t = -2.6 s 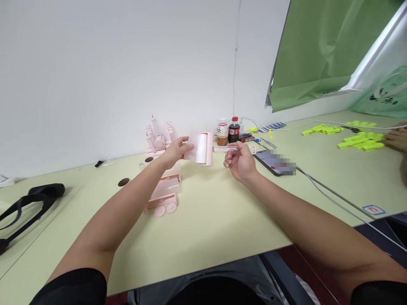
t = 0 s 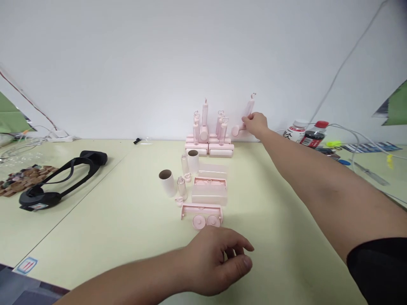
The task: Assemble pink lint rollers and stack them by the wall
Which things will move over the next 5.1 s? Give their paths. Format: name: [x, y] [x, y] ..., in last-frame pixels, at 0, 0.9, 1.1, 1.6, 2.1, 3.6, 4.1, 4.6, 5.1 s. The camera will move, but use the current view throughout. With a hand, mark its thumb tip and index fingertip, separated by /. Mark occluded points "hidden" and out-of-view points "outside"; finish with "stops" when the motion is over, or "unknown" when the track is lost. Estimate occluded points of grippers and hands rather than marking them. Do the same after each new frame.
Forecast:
pink lint roller: [245, 127] [241, 137] stops
white adhesive roll: [167, 183] [167, 183] [167, 183] [167, 183] [167, 183] [248, 198] [262, 193] [264, 195] [267, 192]
left hand: [261, 264]/[265, 251] [251, 248]/[258, 237] [237, 224]/[242, 220] [218, 186]/[219, 188] [204, 151]/[202, 148] [240, 186]/[233, 180] [199, 217]/[199, 185] [218, 213]/[213, 176] [225, 217]/[218, 177]
right hand: [254, 119]/[257, 122] [255, 131]/[260, 130] [261, 142]/[264, 143] [255, 196]/[257, 195] [256, 198]/[258, 198] [270, 206]/[263, 180] [282, 190]/[276, 181] [281, 193]/[278, 185] [282, 192]/[281, 182]

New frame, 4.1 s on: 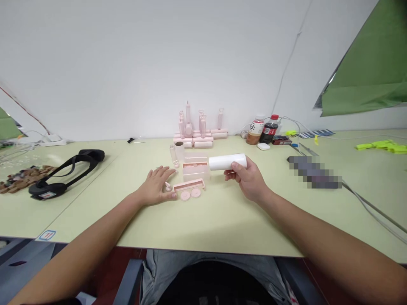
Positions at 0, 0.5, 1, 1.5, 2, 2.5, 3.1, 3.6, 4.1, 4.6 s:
white adhesive roll: [227, 162] [227, 162] [230, 161] [238, 155] [233, 177] [225, 182] [226, 182] [228, 185] stops
round pink end cap: [196, 193] [196, 193] [196, 193] [200, 185] [206, 175] [217, 177] [220, 178] [220, 175] [223, 170] [225, 169]
left hand: [188, 194]/[188, 171] [204, 190]/[200, 163] [209, 193]/[203, 163] [214, 188]/[210, 194] [224, 173]/[222, 169] [229, 182]/[221, 182] [230, 185]/[227, 184] [229, 184]/[228, 169] [207, 185]/[207, 186] [203, 196]/[199, 201]
right hand: [243, 161]/[242, 159] [242, 163]/[243, 161] [242, 162]/[246, 158] [249, 155]/[256, 153] [236, 173]/[236, 168] [226, 191]/[223, 181] [230, 189]/[223, 180] [229, 184]/[226, 176] [230, 179]/[228, 170] [233, 174]/[232, 167]

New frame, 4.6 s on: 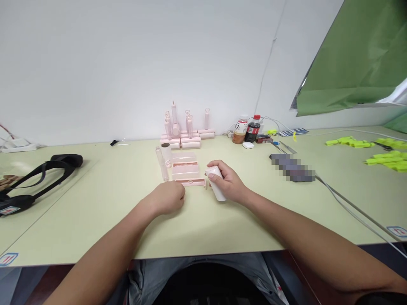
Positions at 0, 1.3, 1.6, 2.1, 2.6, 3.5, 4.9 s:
white adhesive roll: [216, 184] [207, 171] [207, 171] [208, 172] [207, 172] [207, 172] [208, 169]
left hand: [191, 199]/[187, 205] [205, 172]/[194, 176] [205, 172]/[198, 169] [206, 175]/[201, 170] [206, 176]/[200, 167] [208, 177]/[201, 169] [209, 178]/[208, 160]
right hand: [220, 174]/[219, 167] [227, 165]/[225, 159] [226, 168]/[225, 165] [227, 170]/[224, 166] [226, 169]/[223, 166] [226, 170]/[222, 167] [234, 176]/[219, 157]

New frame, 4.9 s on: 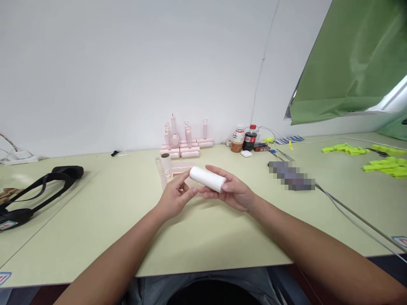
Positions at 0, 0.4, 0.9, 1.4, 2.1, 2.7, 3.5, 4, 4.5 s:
white adhesive roll: [207, 179] [214, 185] [218, 174] [222, 170] [219, 170] [222, 167] [205, 191] stops
pink roller frame: [195, 192] [195, 192] [195, 192] [195, 192] [199, 192] [199, 191] [193, 182] [199, 185] [200, 186]
clear pink roller handle: hidden [168, 193] [168, 193] [169, 192] [157, 190] stops
left hand: [209, 188]/[208, 170] [182, 175]/[186, 175] [174, 189]/[179, 183] [179, 186]/[180, 184] [205, 198]/[205, 195] [206, 193]/[203, 195] [201, 176]/[205, 180] [203, 180]/[209, 180] [205, 179]/[210, 180]
right hand: [234, 186]/[218, 166] [236, 184]/[217, 171] [245, 162]/[222, 165] [249, 157]/[224, 163] [246, 159]/[225, 164] [249, 156]/[227, 161] [224, 175]/[206, 186] stops

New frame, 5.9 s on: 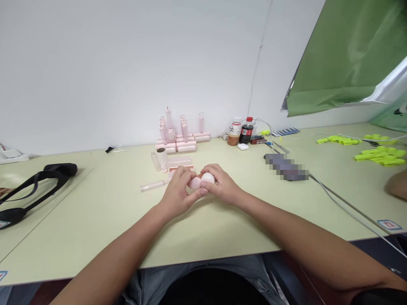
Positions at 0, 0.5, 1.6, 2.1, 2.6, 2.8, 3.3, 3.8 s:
white adhesive roll: [207, 180] [205, 183] [207, 186] [206, 185] [205, 183] [204, 182] [200, 186] [200, 187]
left hand: [217, 189]/[211, 182] [216, 185]/[208, 186] [216, 186]/[206, 188] [214, 186]/[207, 188] [214, 186]/[207, 187] [210, 183]/[206, 183] [213, 187]/[206, 179] [211, 184]/[207, 185]
right hand: [211, 182]/[211, 176] [211, 185]/[213, 178] [210, 191]/[218, 185] [209, 193]/[218, 184] [209, 192]/[217, 183] [211, 195]/[212, 182] [208, 197]/[210, 189] [207, 197]/[211, 191]

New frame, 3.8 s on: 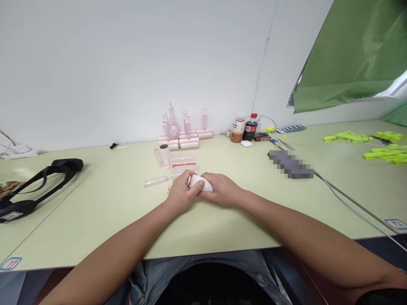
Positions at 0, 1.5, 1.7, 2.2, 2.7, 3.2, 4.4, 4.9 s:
white adhesive roll: [202, 183] [213, 169] [215, 167] [221, 173] [219, 173] [217, 174] [216, 178] [216, 178]
pink roller frame: [191, 181] [208, 175] [208, 172] [212, 174] [210, 174] [209, 177] [207, 181] [207, 181]
clear pink roller handle: [156, 181] [161, 179] [161, 171] [193, 177] [194, 179] [194, 180] [191, 182] [192, 183]
left hand: [213, 181]/[209, 181] [173, 182]/[172, 178] [176, 174]/[174, 171] [207, 184]/[201, 179] [206, 184]/[204, 178] [207, 184]/[207, 177] [206, 184]/[207, 180] [207, 185]/[208, 181]
right hand: [209, 193]/[213, 187] [216, 171]/[222, 172] [219, 166]/[221, 170] [226, 167]/[220, 171] [223, 169]/[220, 172] [220, 170]/[220, 172] [217, 173]/[220, 175] [217, 174]/[219, 175]

